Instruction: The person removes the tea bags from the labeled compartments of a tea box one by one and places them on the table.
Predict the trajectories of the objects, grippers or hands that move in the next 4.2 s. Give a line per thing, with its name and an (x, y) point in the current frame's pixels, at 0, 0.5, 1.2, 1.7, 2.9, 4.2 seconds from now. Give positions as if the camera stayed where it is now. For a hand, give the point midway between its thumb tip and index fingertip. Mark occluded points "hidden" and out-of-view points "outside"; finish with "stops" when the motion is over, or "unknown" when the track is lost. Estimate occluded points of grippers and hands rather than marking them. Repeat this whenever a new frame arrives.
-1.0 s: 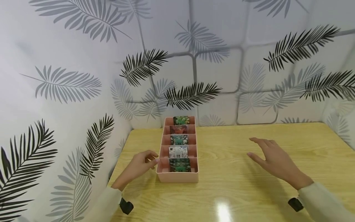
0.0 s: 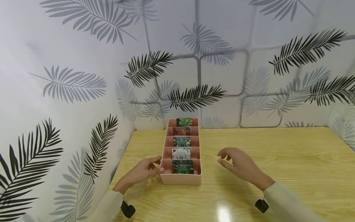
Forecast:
dark green tea bag packet: (183, 167) (183, 167) (183, 167) (182, 168) (195, 154) (214, 140)
right hand: (216, 155) (199, 159) (190, 165) (189, 166) (202, 144) (219, 132)

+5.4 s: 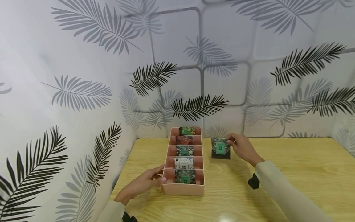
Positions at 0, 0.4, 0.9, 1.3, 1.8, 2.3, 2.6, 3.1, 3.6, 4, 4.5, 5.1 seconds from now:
right hand: (224, 138) (223, 139) (222, 141) (222, 142) (221, 144) (222, 142) (222, 141) (218, 143) (206, 149) (195, 156) (190, 166) (190, 169)

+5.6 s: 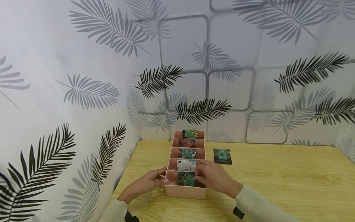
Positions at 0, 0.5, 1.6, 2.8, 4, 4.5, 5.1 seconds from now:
dark green tea bag packet: (187, 179) (188, 180) (193, 173) (218, 160) (230, 156) (235, 156) (244, 158)
right hand: (195, 173) (194, 174) (199, 160) (223, 149) (234, 147) (239, 146) (245, 146)

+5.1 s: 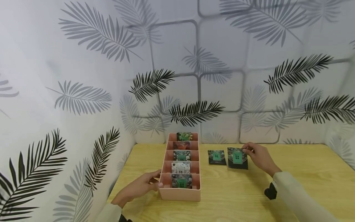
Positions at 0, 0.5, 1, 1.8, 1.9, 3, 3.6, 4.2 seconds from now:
right hand: (238, 146) (238, 147) (239, 146) (238, 149) (238, 149) (240, 148) (232, 150) (216, 155)

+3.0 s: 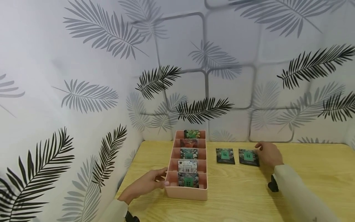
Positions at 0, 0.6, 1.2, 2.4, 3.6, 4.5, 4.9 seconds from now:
dark green tea bag packet: (188, 180) (188, 180) (188, 180) (188, 180) (185, 180) (178, 180) (177, 182)
right hand: (249, 147) (242, 149) (224, 154) (197, 173) (192, 172) (184, 172) (185, 177)

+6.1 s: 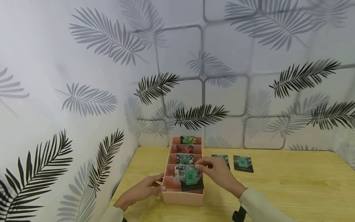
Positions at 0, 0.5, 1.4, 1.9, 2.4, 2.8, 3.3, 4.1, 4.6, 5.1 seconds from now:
dark green tea bag packet: (191, 178) (205, 170) (233, 165) (245, 164) (257, 161) (262, 160) (266, 163) (271, 163) (269, 165) (269, 165)
right hand: (194, 162) (208, 156) (235, 151) (245, 151) (255, 149) (260, 148) (264, 152) (272, 154) (273, 152) (248, 146)

